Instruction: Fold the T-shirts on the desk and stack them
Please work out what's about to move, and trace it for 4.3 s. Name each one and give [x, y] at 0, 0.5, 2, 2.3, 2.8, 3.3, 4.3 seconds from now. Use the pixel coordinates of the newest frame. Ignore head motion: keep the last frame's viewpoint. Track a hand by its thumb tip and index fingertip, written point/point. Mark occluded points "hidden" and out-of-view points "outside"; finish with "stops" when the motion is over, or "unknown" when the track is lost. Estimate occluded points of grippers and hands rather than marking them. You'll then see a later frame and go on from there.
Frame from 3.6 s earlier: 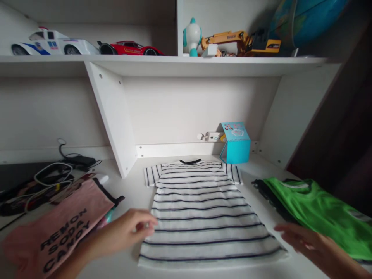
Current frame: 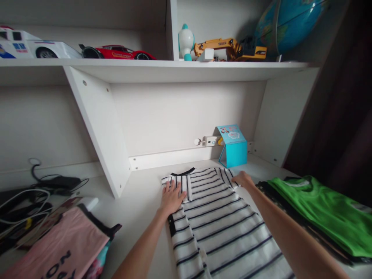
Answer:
white T-shirt with black stripes: [218, 217] [213, 228] [237, 257] [213, 232] [214, 193] [244, 253] [225, 247]
left hand: [186, 192]/[180, 183] [186, 192]/[182, 183] [185, 271]/[187, 265] [180, 204]/[173, 204] [179, 180]/[180, 175] [208, 222]/[216, 210] [192, 238]/[189, 222]
right hand: [233, 179]/[236, 178] [193, 182]/[195, 177] [287, 245]/[269, 233] [224, 196]/[226, 195] [238, 172]/[238, 169] [260, 245]/[240, 228] [256, 220]/[252, 212]

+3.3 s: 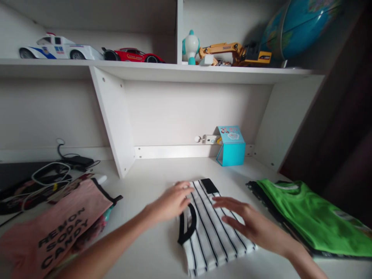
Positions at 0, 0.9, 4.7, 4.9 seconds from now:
white T-shirt with black stripes: [212, 226] [205, 226] [302, 213] [302, 213]
pink T-shirt with lettering: [61, 229] [61, 229] hidden [197, 209]
left hand: [189, 201]/[197, 193] [175, 212]/[176, 202] unknown
right hand: [223, 219]/[212, 207] [232, 207]/[230, 202] unknown

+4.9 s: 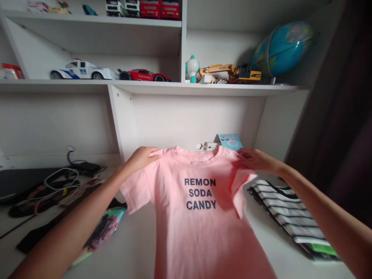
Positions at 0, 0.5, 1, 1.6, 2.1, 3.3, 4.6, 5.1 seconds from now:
pink T-shirt with lettering: [201, 209] [195, 221] [189, 212] [194, 214] [193, 214] [169, 172] [210, 214] [188, 147]
left hand: [157, 158]/[156, 157] [182, 200]/[178, 188] [178, 189]/[176, 180] [185, 191]/[183, 181] [165, 192]/[163, 182] [143, 156]/[144, 154] [154, 213]/[154, 209] [142, 130]/[146, 128]
right hand: [243, 167]/[244, 164] [212, 193]/[213, 189] [216, 207]/[210, 194] [256, 222]/[251, 218] [232, 185]/[233, 185] [188, 116]/[190, 118] unknown

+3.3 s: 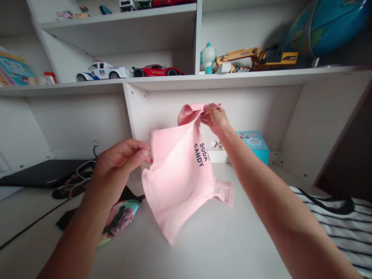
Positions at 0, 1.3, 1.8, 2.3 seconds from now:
pink T-shirt with lettering: [180, 170] [225, 219] [201, 146] [209, 210]
left hand: [152, 155]/[154, 153] [166, 211]/[165, 207] [153, 127]/[157, 124] [174, 221]/[182, 214]

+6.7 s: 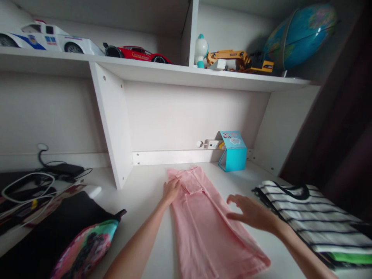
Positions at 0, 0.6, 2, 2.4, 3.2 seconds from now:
pink T-shirt with lettering: [206, 221] [204, 224] [221, 245] [204, 214] [229, 238]
left hand: [180, 181]/[182, 178] [184, 177]/[184, 170] [177, 262]/[182, 256] [182, 187]/[186, 186] [203, 226]/[214, 210]
right hand: [224, 213]/[224, 206] [242, 250]/[240, 255] [275, 257]/[261, 247] [216, 188]/[217, 186] [247, 222]/[235, 211]

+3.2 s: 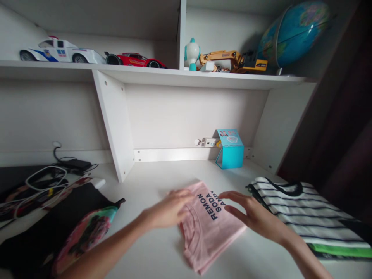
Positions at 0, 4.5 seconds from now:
black T-shirt with colorful print: [64, 230] [204, 224]
left hand: [188, 213]/[199, 199] [149, 154]/[151, 153]
right hand: [226, 210]/[217, 201] [235, 150]/[230, 149]

